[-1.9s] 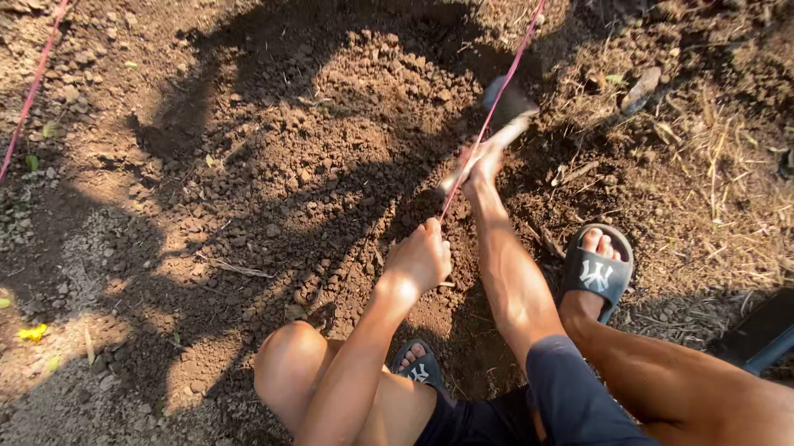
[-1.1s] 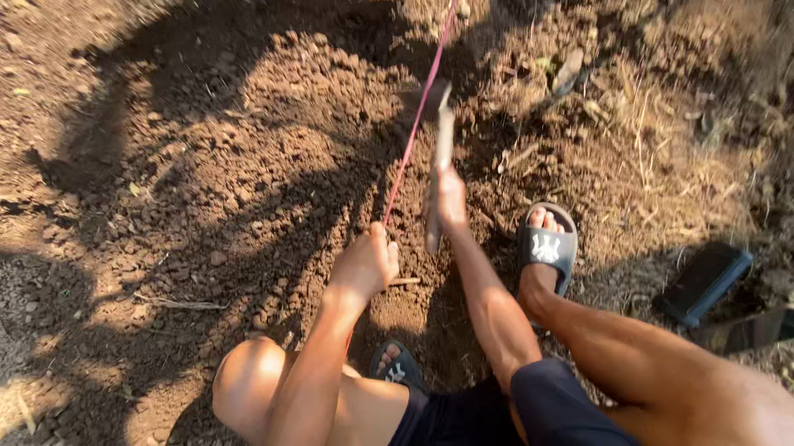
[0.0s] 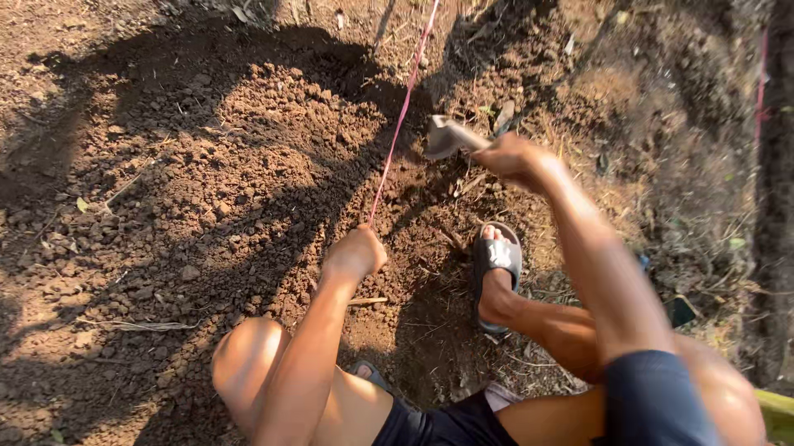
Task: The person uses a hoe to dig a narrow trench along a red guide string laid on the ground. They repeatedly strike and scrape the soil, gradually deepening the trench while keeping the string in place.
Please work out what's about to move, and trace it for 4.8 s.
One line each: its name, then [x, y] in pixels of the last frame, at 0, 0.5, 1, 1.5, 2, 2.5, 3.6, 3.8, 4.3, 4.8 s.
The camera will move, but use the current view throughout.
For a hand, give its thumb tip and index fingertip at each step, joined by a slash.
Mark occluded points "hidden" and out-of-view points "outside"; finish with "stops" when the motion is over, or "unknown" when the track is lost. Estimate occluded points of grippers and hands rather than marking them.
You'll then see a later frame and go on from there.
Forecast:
short wooden-handled hoe: [463, 138] [678, 5] [477, 94] [456, 121] [437, 129] [431, 132] [421, 132] [463, 113] [468, 112] [456, 117]
red guide string: [391, 155] [381, 135] [372, 161] [375, 159] [376, 164] [377, 165] [370, 170] [368, 168] [359, 171] [355, 172]
left hand: [367, 256]/[363, 254] [353, 237]/[342, 231] [348, 240]/[342, 254] [353, 232]/[346, 240] [356, 235]/[348, 247] [357, 237]/[350, 248] [353, 238]/[343, 249] [351, 236]/[341, 249] [341, 235]/[333, 245] [337, 239]/[330, 247]
right hand: [480, 158]/[492, 168] [594, 65]/[570, 72] [476, 130]/[469, 147] [453, 141]/[447, 166] [438, 149]/[425, 170] [437, 152]/[420, 170] [439, 146]/[425, 169] [454, 148]/[436, 167] [445, 153]/[428, 162] [437, 153]/[418, 167]

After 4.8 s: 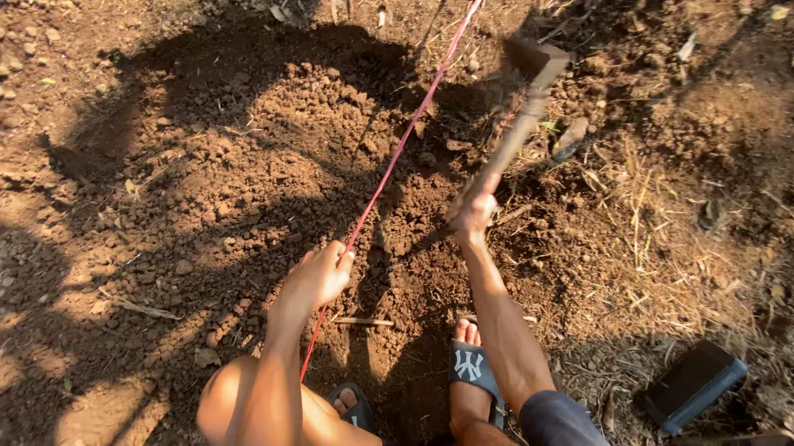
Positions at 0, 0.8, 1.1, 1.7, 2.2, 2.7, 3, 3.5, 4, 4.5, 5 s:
short wooden-handled hoe: [519, 131] [462, 139] [551, 139] [491, 131] [460, 144] [437, 150] [522, 149] [491, 144] [503, 190] [461, 219] [483, 216]
red guide string: [381, 186] [376, 195] [374, 197] [375, 198] [359, 197] [359, 199] [368, 202] [371, 199] [389, 186] [398, 178] [399, 173]
left hand: [347, 257]/[342, 263] [347, 256]/[340, 261] [343, 258]/[336, 263] [346, 255]/[340, 264] [333, 249]/[329, 254] [334, 253]/[332, 262] [341, 252]/[337, 255] [345, 251]/[339, 257] [353, 259]/[349, 263] [364, 255]/[356, 263] [366, 257]/[360, 261]
right hand: [486, 172]/[464, 185] [461, 164]/[447, 192] [482, 174]/[454, 191] [476, 170]/[450, 191] [452, 173]/[436, 197] [443, 184]/[432, 212] [496, 198]/[464, 208] [477, 188]/[446, 201] [491, 239]/[480, 255] [476, 256]/[470, 280] [492, 255]/[482, 276]

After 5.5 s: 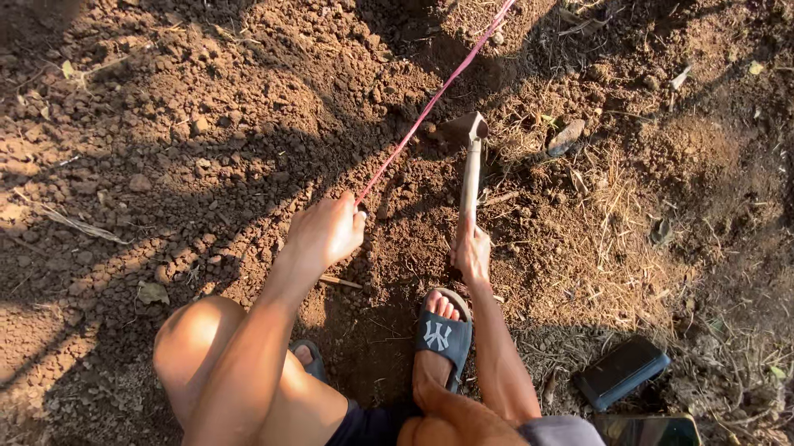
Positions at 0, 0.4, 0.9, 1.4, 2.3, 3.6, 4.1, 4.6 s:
short wooden-handled hoe: [470, 183] [477, 186] [477, 186] [477, 186] [446, 183] [448, 170] [421, 158] [467, 170]
red guide string: [407, 138] [405, 133] [404, 141] [402, 140] [398, 144] [376, 159] [380, 158] [387, 151]
left hand: [356, 213]/[347, 218] [352, 217]/[344, 217] [357, 216]/[345, 220] [352, 216]/[340, 221] [352, 219]/[340, 220] [341, 220]/[327, 225] stops
right hand: [466, 223]/[453, 242] [474, 225]/[477, 232] [421, 370]/[429, 381] [472, 200]/[484, 202] [445, 186]/[429, 200] [432, 170]/[416, 184] [420, 150]/[408, 167] [459, 169]/[437, 176]

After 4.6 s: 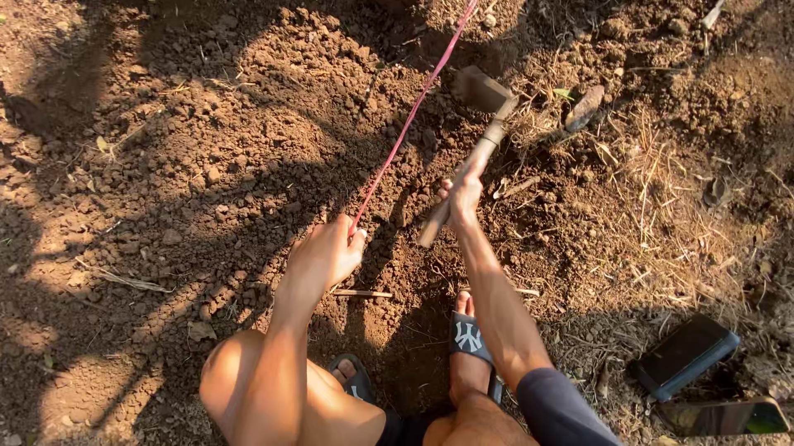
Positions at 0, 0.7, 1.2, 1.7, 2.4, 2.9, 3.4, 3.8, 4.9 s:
short wooden-handled hoe: [478, 159] [454, 190] [502, 147] [385, 155] [368, 169] [428, 209] [420, 169] [409, 221] outside
red guide string: [391, 156] [397, 152] [401, 151] [407, 140] [405, 156] [416, 154] [414, 155] [416, 153] [539, 84]
left hand: [357, 235]/[347, 243] [363, 234]/[351, 234] [366, 237]/[355, 240] [365, 240]/[354, 229] [369, 247]/[358, 246] [378, 246]/[370, 235] [377, 257]/[368, 237] [377, 239]/[367, 239] [462, 304]/[449, 264]
right hand: [475, 157]/[453, 168] [464, 184]/[449, 204] [501, 142]/[478, 154] [392, 145]/[373, 169] [364, 180]/[353, 188] [415, 212]/[399, 217] [408, 196]/[384, 205] [411, 219]/[395, 235] [483, 4]/[477, 18]

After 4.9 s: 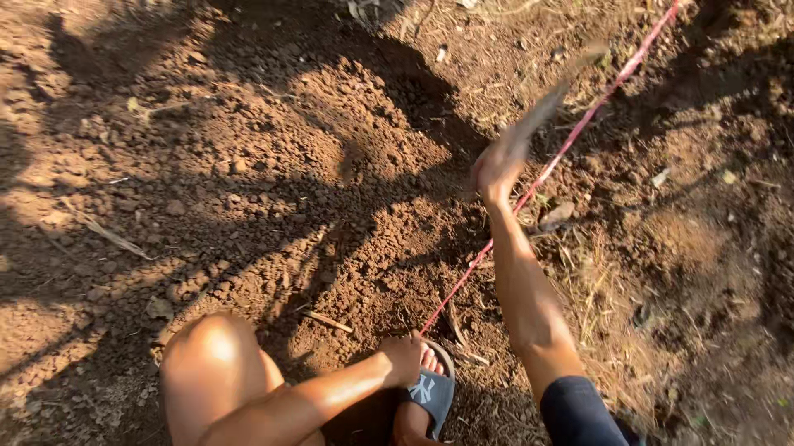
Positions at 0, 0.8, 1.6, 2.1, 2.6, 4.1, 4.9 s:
short wooden-handled hoe: [543, 109] [664, 155] [639, 121] [484, 147] [574, 125] [499, 135] [462, 148]
red guide string: [527, 196] [501, 220] [484, 229] [506, 210] [475, 246] [436, 220] [436, 220]
left hand: [415, 366]/[412, 323] [402, 380]/[393, 352] [394, 365]/[393, 327] [403, 369]/[398, 328] [404, 366]/[401, 327] [358, 266]/[345, 237] [349, 264]/[337, 232]
right hand: [507, 127]/[499, 134] [547, 145]/[537, 161] [507, 154]/[497, 167] [464, 176]/[466, 188] [493, 164]/[488, 173] [480, 166]/[461, 185] [464, 183]/[449, 207]

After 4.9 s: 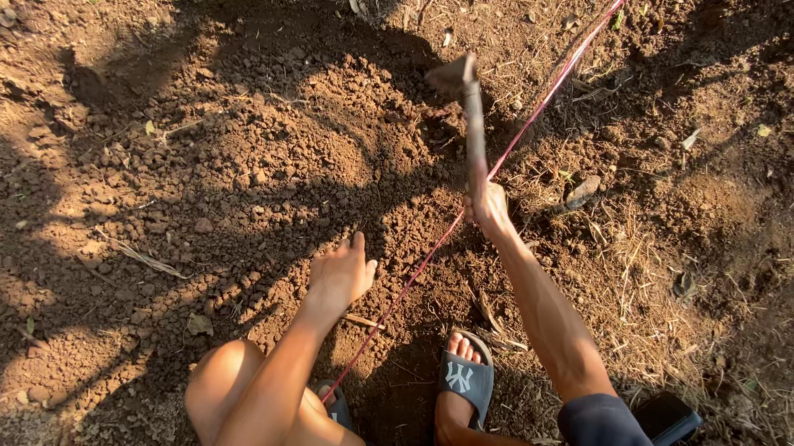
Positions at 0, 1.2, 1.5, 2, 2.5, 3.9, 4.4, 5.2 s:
short wooden-handled hoe: [475, 130] [526, 120] [498, 155] [470, 164] [457, 211] [454, 221] [460, 209] [481, 218]
left hand: [374, 260]/[358, 230] [370, 265]/[355, 238] [377, 268]/[363, 241] [379, 269]/[363, 241] [377, 269]/[362, 241] [372, 271]/[357, 247] [379, 275]/[363, 248] [368, 274]/[352, 250]
right hand: [481, 165]/[467, 192] [504, 173]/[477, 194] [502, 174]/[477, 198] [473, 178]/[452, 202] [456, 253]/[438, 271] [458, 263]/[449, 285] [462, 226]/[451, 244] [457, 239]/[436, 240]

